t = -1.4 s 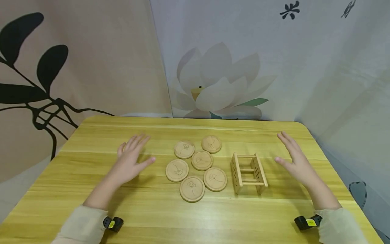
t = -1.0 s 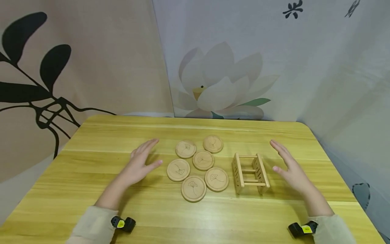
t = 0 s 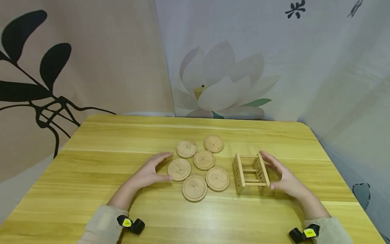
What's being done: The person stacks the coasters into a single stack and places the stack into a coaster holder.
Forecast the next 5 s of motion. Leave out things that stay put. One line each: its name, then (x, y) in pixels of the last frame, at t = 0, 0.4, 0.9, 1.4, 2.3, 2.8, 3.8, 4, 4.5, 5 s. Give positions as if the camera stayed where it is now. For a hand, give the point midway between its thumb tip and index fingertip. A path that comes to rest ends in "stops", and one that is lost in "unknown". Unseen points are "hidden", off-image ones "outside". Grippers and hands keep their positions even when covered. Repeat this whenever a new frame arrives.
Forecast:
round wooden coaster: (179, 169) (179, 169) (179, 169) (179, 169) (178, 170) (178, 169) (189, 177) (190, 179) (192, 183) (193, 186)
left hand: (169, 165) (171, 167) (173, 168) (174, 169) (174, 170) (173, 168) (185, 178) (185, 180) (188, 183) (189, 186)

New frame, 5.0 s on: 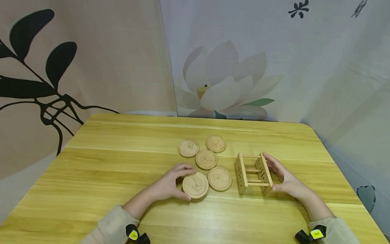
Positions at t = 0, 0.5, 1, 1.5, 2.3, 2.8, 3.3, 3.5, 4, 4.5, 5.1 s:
left hand: (191, 185) (192, 186) (191, 186) (191, 184) (179, 150) (181, 144) (184, 146) stops

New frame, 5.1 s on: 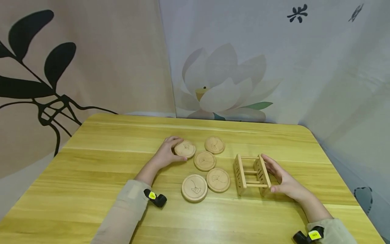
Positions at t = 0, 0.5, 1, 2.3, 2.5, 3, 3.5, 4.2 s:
round wooden coaster: (185, 150) (186, 150) (186, 157) (190, 175) (192, 179) (193, 183) stops
left hand: (182, 148) (183, 150) (183, 156) (187, 175) (189, 179) (191, 182) (191, 185) (192, 186)

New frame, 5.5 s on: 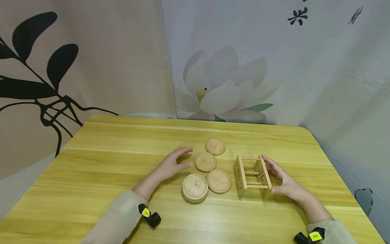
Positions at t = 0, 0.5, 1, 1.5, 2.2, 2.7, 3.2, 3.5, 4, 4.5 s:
round wooden coaster: (205, 162) (205, 162) (206, 162) (206, 162) (203, 161) (201, 158) (200, 156) (200, 160) (197, 169) (197, 177)
left hand: (189, 156) (196, 158) (200, 160) (201, 161) (199, 160) (197, 156) (195, 156) (196, 159) (193, 168) (192, 177)

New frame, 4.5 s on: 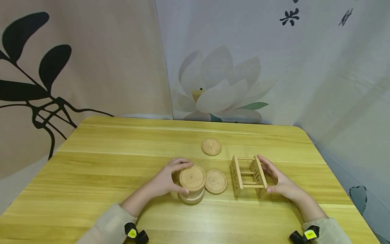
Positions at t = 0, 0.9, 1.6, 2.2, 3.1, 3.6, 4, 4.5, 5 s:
round wooden coaster: (193, 178) (191, 185) stops
left hand: (188, 178) (187, 184) (187, 186) (184, 172) (186, 154) (194, 148) (202, 147) (207, 145) (207, 146)

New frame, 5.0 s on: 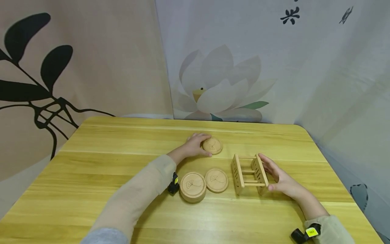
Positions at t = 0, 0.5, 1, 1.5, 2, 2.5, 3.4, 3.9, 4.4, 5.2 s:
round wooden coaster: (212, 146) (211, 146) (208, 145) (205, 144) (201, 144) (199, 145) (197, 160) (196, 168) (195, 177) (193, 183)
left hand: (208, 145) (208, 145) (205, 145) (202, 143) (198, 144) (195, 145) (192, 159) (191, 168) (191, 177) (189, 182)

